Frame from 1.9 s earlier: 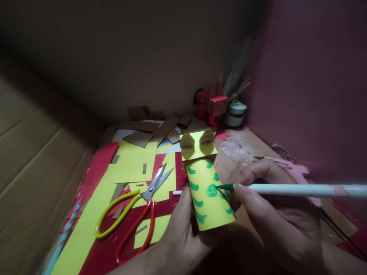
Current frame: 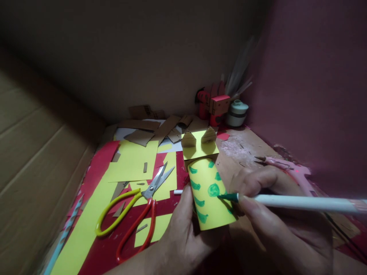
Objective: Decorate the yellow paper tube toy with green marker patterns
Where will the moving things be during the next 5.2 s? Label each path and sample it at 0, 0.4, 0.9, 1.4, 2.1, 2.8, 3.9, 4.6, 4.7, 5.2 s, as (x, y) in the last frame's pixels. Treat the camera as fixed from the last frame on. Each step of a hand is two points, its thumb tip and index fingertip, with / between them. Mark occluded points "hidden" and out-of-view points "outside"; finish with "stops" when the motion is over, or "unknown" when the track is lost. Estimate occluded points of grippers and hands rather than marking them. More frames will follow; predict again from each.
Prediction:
yellow paper tube toy: (208, 185) (208, 185) (208, 185) (209, 187) (209, 187) (209, 192) stops
green marker with white barrel: (301, 203) (300, 203) (300, 199) (302, 205) (303, 197) (312, 199) stops
left hand: (230, 220)/(223, 186) (232, 218)/(216, 172) (231, 222)/(222, 189) (232, 222)/(221, 184) (233, 224)/(219, 184) (227, 223)/(218, 194) (235, 227)/(225, 186) (232, 229)/(222, 185) (233, 232)/(221, 184) (234, 230)/(224, 187)
right hand: (241, 194)/(243, 203) (240, 195)/(240, 204) (243, 188)/(247, 198) (242, 195)/(243, 205) (248, 192)/(248, 200) (248, 192)/(251, 199) (245, 186)/(248, 196) (244, 188)/(248, 199) stops

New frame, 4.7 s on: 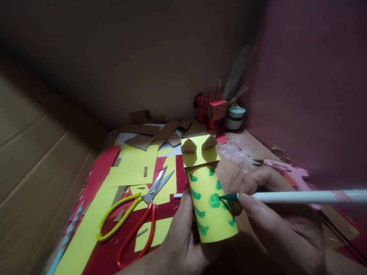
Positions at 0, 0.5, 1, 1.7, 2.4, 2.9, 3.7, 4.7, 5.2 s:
green marker with white barrel: (300, 197) (300, 197) (299, 197) (294, 203) (288, 206) (285, 208) (284, 208) (288, 202) (286, 209)
left hand: (231, 233)/(219, 187) (231, 231)/(222, 190) (222, 217)/(218, 191) (227, 230)/(218, 188) (226, 225)/(216, 191) (231, 236)/(217, 193) (231, 241)/(218, 192) (233, 232)/(218, 192) (231, 239)/(217, 191)
right hand: (241, 189)/(245, 199) (241, 190)/(245, 200) (238, 192)/(239, 202) (240, 198)/(238, 204) (235, 197)/(232, 208) (238, 199)/(234, 211) (238, 201)/(236, 209) (242, 197)/(242, 206) (244, 201)/(241, 210)

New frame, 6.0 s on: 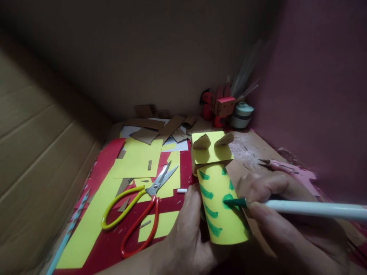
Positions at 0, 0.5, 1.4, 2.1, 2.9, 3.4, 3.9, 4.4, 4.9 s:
left hand: (239, 234)/(224, 185) (239, 234)/(226, 181) (241, 235)/(228, 183) (238, 233)/(225, 186) (241, 231)/(240, 185) (239, 239)/(228, 187) (239, 239)/(224, 187) (240, 236)/(227, 184) (238, 234)/(226, 188)
right hand: (254, 199)/(251, 209) (254, 201)/(250, 210) (257, 202)/(255, 211) (258, 202)/(257, 211) (247, 202)/(247, 205) (251, 204)/(252, 212) (251, 204)/(250, 212) (248, 197)/(252, 205) (246, 201)/(250, 211)

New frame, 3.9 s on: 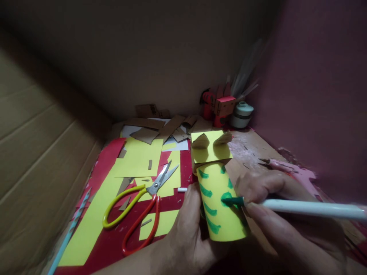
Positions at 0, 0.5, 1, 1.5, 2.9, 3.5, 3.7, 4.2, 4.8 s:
green marker with white barrel: (303, 208) (303, 204) (302, 208) (309, 201) (327, 203) (322, 201) (320, 201) (317, 202) (306, 202)
left hand: (239, 237)/(224, 186) (240, 233)/(227, 183) (238, 232)/(226, 187) (240, 233)/(226, 185) (241, 228)/(226, 187) (237, 228)/(225, 188) (239, 227)/(227, 188) (235, 228)/(225, 186) (237, 230)/(225, 190)
right hand: (250, 202)/(250, 210) (248, 196)/(251, 203) (246, 200)/(250, 209) (258, 200)/(261, 207) (281, 196)/(276, 201) (260, 194)/(263, 207) (259, 198)/(262, 208) (254, 199)/(257, 208) (252, 200)/(249, 206)

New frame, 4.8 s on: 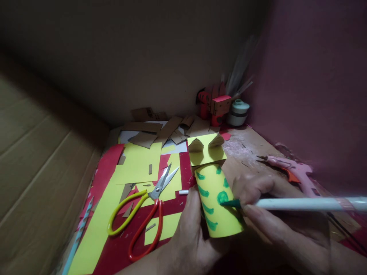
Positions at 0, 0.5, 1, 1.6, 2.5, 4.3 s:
yellow paper tube toy: (214, 189) (217, 189) (216, 189) (217, 189) (215, 190) (205, 163)
green marker with white barrel: (299, 204) (306, 196) (303, 192) (303, 196) (311, 185) (256, 198)
left hand: (238, 230)/(225, 191) (237, 227)/(224, 188) (239, 224)/(227, 189) (238, 224)/(225, 187) (236, 222)/(226, 192) (236, 190)/(214, 170)
right hand: (249, 202)/(246, 210) (256, 198)/(255, 206) (250, 194)/(251, 200) (251, 195)/(250, 205) (259, 183)/(258, 189) (230, 184)/(236, 167)

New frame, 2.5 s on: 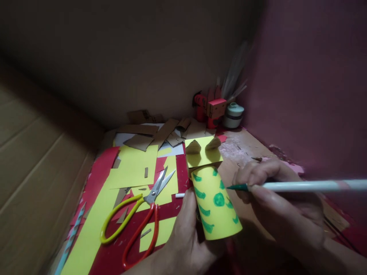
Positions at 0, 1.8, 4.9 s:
yellow paper tube toy: (212, 192) (201, 166) (218, 161)
green marker with white barrel: (301, 186) (251, 199) (265, 186)
left hand: (232, 224)/(222, 194) (231, 192)/(210, 172) (197, 221)/(190, 196)
right hand: (253, 185)/(252, 191) (225, 186)/(231, 169) (238, 171)/(248, 159)

